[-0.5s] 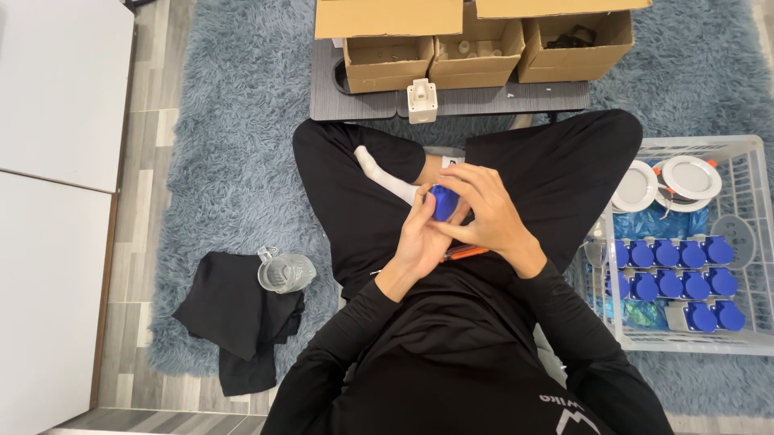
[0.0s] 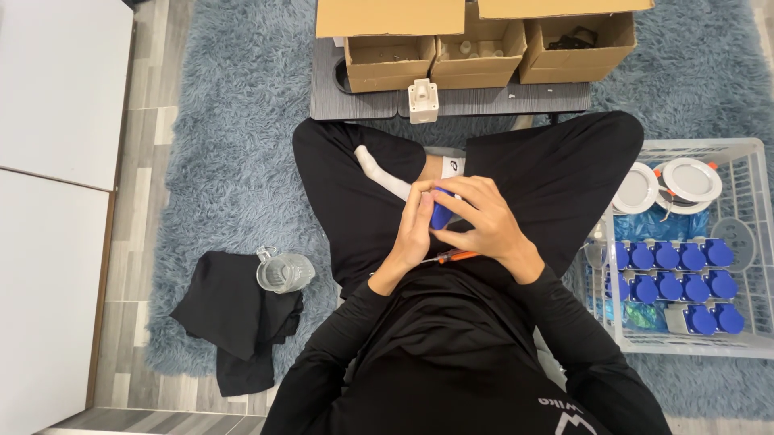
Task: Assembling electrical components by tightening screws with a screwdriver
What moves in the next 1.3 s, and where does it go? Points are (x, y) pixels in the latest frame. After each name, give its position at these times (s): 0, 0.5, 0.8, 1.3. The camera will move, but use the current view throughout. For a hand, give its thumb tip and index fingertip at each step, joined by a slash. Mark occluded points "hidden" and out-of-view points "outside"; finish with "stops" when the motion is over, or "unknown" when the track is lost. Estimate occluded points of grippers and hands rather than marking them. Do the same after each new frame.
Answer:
left hand: (425, 194)/(443, 184) (411, 187)/(442, 202) (423, 191)/(448, 211) (417, 184)/(443, 201)
right hand: (429, 222)/(432, 192) (454, 229)/(440, 202) (479, 203)/(450, 201) (436, 241)/(439, 199)

